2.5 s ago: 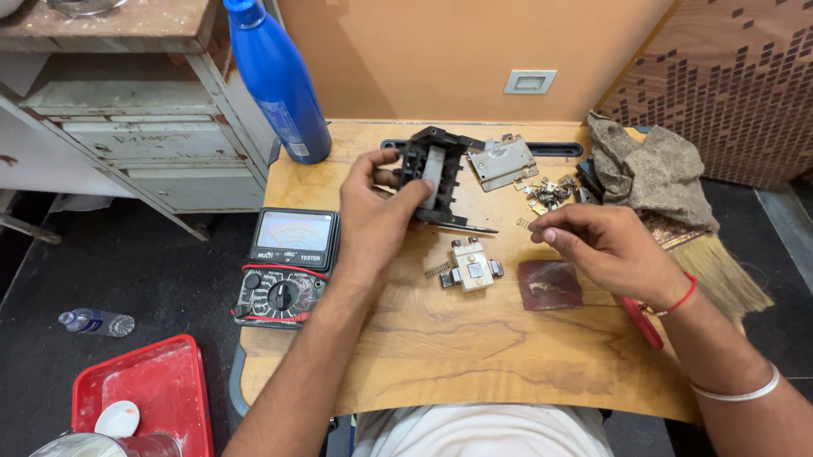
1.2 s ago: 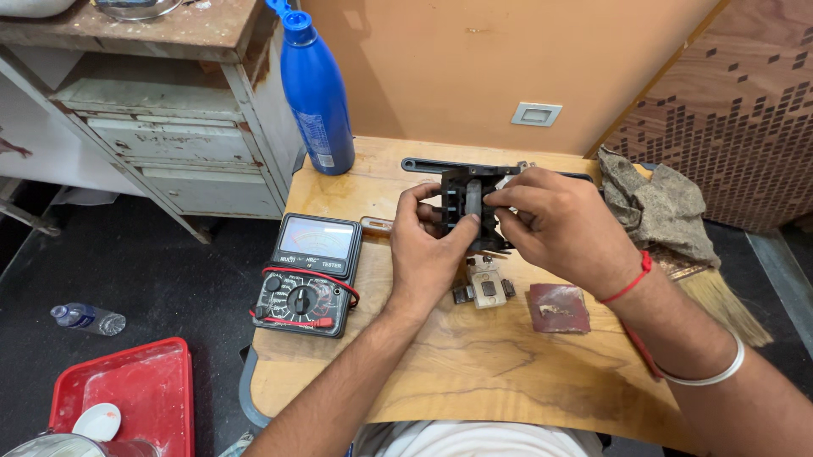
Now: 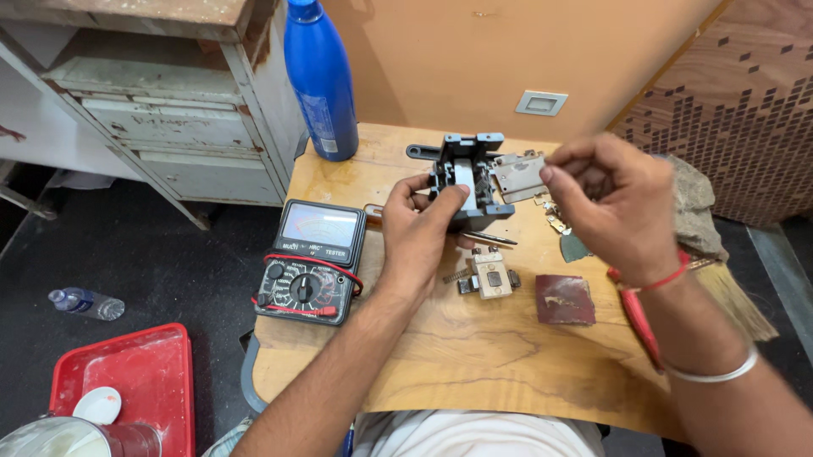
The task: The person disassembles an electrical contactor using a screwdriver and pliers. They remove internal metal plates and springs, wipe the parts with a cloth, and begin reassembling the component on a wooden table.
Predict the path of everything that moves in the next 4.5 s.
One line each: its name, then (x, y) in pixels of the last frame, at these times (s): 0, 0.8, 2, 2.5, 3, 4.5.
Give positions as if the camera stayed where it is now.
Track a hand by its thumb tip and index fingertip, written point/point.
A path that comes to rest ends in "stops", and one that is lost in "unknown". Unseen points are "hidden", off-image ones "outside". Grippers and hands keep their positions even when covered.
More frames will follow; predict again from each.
black contactor housing: (470, 182) (460, 177) (491, 186) (491, 186) (489, 186) (473, 174)
small coil spring: (455, 275) hidden (485, 182) (483, 184) hidden hidden
left hand: (460, 187)/(442, 177) (451, 178)/(436, 172) (487, 210)/(480, 173) (489, 211)/(478, 172) (490, 212)/(470, 166) (465, 190)/(454, 166)
right hand: (537, 179)/(541, 166) (477, 312)/(474, 300) (499, 188)/(487, 166) (502, 186)/(490, 171) (500, 188)/(494, 177) (532, 305)/(523, 269)

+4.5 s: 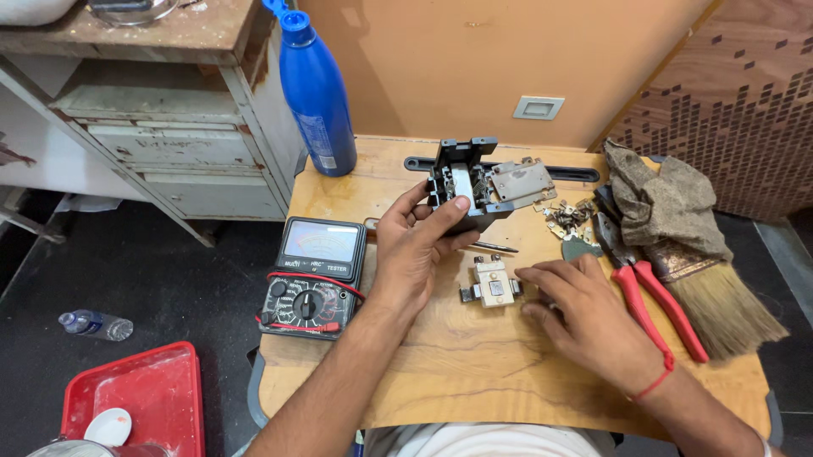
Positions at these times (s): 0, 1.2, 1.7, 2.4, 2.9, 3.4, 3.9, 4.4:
black contactor housing: (465, 184) (467, 184) (480, 192) (485, 194) (486, 195) (488, 196) (498, 201) (489, 197)
white coil with iron core: (493, 284) (585, 247) (629, 253) (575, 277) (586, 272) (572, 247) (574, 199) (532, 187)
left hand: (457, 201)/(447, 177) (457, 200)/(448, 180) (470, 208)/(460, 185) (474, 209)/(460, 184) (475, 210)/(464, 187) (478, 211)/(465, 186) (492, 221)/(469, 192) (494, 218)/(458, 189)
right hand: (532, 310)/(521, 275) (599, 265)/(585, 243) (642, 267)/(634, 246) (589, 271)/(578, 255) (630, 258)/(587, 251) (598, 257)/(579, 246) (583, 222)/(601, 179) (540, 210)/(549, 174)

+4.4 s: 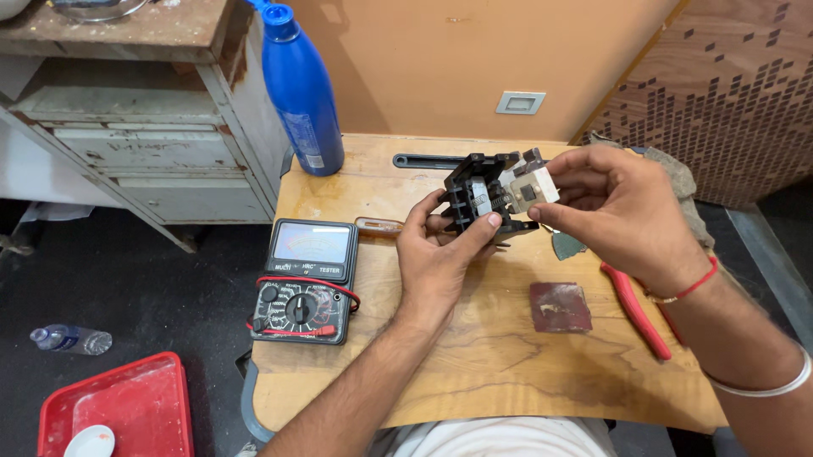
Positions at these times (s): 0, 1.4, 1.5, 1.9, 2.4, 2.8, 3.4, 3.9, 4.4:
black contactor housing: (484, 198) (475, 202) (474, 201) (475, 201) (477, 201) (477, 200) (499, 197) (480, 224) (478, 233)
white coil with iron core: (530, 188) (511, 193) (511, 192) (507, 197) (498, 201) (501, 201) (522, 200) (481, 233) (456, 247)
left hand: (491, 220)/(452, 191) (499, 226)/(439, 194) (500, 227)/(440, 193) (500, 226)/(443, 194) (500, 226)/(447, 195) (505, 229)/(440, 187) (505, 233)/(467, 175) (475, 207)/(482, 191) (416, 196)/(495, 191)
right hand: (536, 210)/(544, 174) (510, 218)/(529, 186) (513, 218)/(530, 187) (507, 220)/(522, 186) (504, 224)/(515, 195) (520, 219)/(517, 189) (545, 206)/(531, 164) (489, 251)/(512, 169) (515, 260)/(511, 189)

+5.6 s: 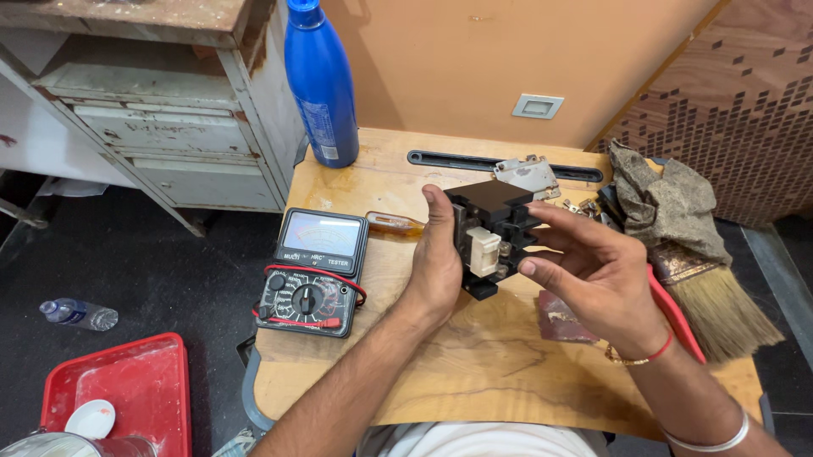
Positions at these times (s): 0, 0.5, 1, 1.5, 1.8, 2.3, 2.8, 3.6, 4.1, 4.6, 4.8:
black contactor housing: (490, 232) (499, 230) (497, 233) (493, 231) (488, 228) (486, 228) (488, 228) (520, 226) (518, 221) (532, 191) (534, 186)
white coil with iron core: (480, 250) (498, 254) (504, 252) (503, 243) (502, 230) (502, 230) (501, 233) (505, 255) (501, 245) (550, 202) (547, 198)
left hand: (426, 190)/(500, 195) (467, 205)/(474, 195) (470, 207)/(473, 199) (456, 204)/(460, 197) (512, 229)/(457, 179) (523, 237)/(459, 177) (525, 240)/(459, 182) (542, 277)/(486, 183) (539, 265)/(493, 173) (536, 243)/(473, 171) (527, 228)/(479, 174)
right hand: (530, 266)/(532, 211) (476, 296)/(523, 195) (481, 293)/(517, 192) (489, 284)/(497, 202) (509, 278)/(506, 191) (503, 284)/(520, 187) (505, 284)/(523, 191) (530, 268)/(520, 172) (529, 255)/(525, 169) (600, 175)/(549, 146) (611, 180)/(549, 147)

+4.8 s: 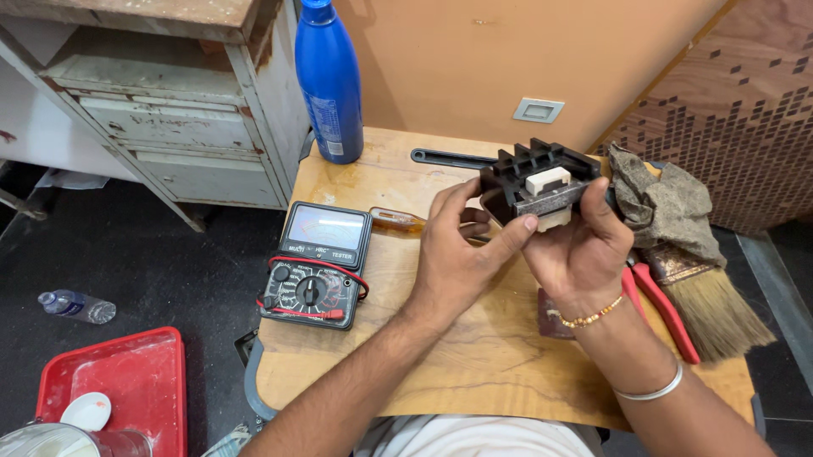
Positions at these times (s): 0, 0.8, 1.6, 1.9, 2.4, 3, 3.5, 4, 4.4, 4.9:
black contactor housing: (539, 184) (525, 206) (507, 205) (504, 204) (509, 220) (492, 216) (499, 223) (498, 223) (501, 217) (505, 206)
white coil with iron core: (550, 196) (523, 218) (505, 217) (502, 219) (508, 234) (492, 229) (500, 237) (499, 237) (500, 228) (508, 213)
red-handled pliers: (636, 277) (636, 277) hidden hidden hidden (633, 276) (627, 275) (657, 264) (733, 248) (745, 276)
left hand: (531, 224)/(484, 172) (491, 208)/(475, 152) (531, 244)/(464, 146) (528, 244)/(467, 145) (533, 249)/(483, 181) (508, 231)/(485, 193) (517, 245)/(489, 198) (514, 241)/(486, 196) (505, 229)/(493, 196) (500, 219)/(482, 182)
right hand: (614, 179)/(554, 146) (579, 235)/(550, 165) (535, 247)/(538, 170) (527, 251)/(542, 171) (543, 258)/(550, 187) (619, 327)/(654, 283) (618, 306)/(645, 307) (653, 308)/(669, 300) (692, 294)/(693, 289) (649, 263)/(692, 241)

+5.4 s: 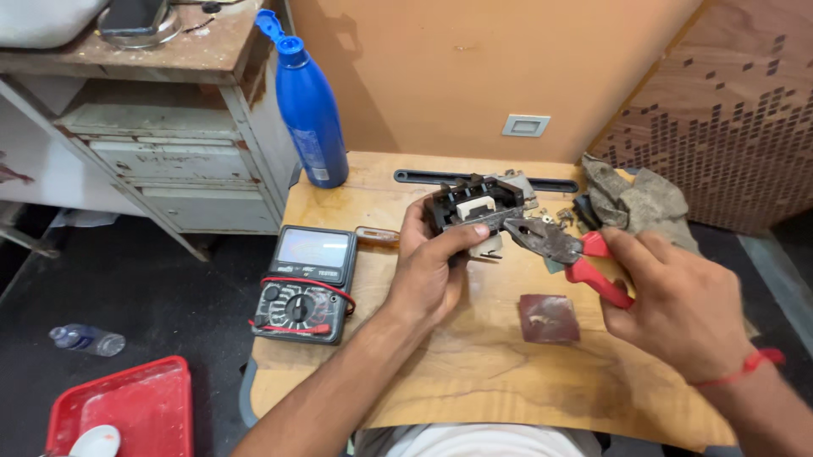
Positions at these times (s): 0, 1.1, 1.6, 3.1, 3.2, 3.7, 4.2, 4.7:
black contactor housing: (474, 211) (472, 216) (464, 226) (504, 251) (506, 249) (481, 209) (452, 191) (444, 192)
white coil with iron core: (479, 221) (482, 223) (464, 228) (512, 271) (510, 270) (485, 227) (460, 201) (450, 201)
red-handled pliers: (575, 255) (641, 281) (614, 322) (597, 312) stops
left hand: (473, 227)/(450, 193) (484, 237)/(427, 184) (467, 220)/(457, 211) (519, 298)/(485, 211) (513, 294)/(483, 210) (467, 247)/(447, 180) (453, 217)/(413, 174) (431, 194)/(403, 172)
right hand: (605, 291)/(613, 244) (625, 320)/(653, 262) (618, 369)/(643, 317) (522, 290)/(531, 216) (525, 288)/(539, 213) (505, 242)/(503, 179) (492, 217)/(532, 171) (502, 199)/(522, 157)

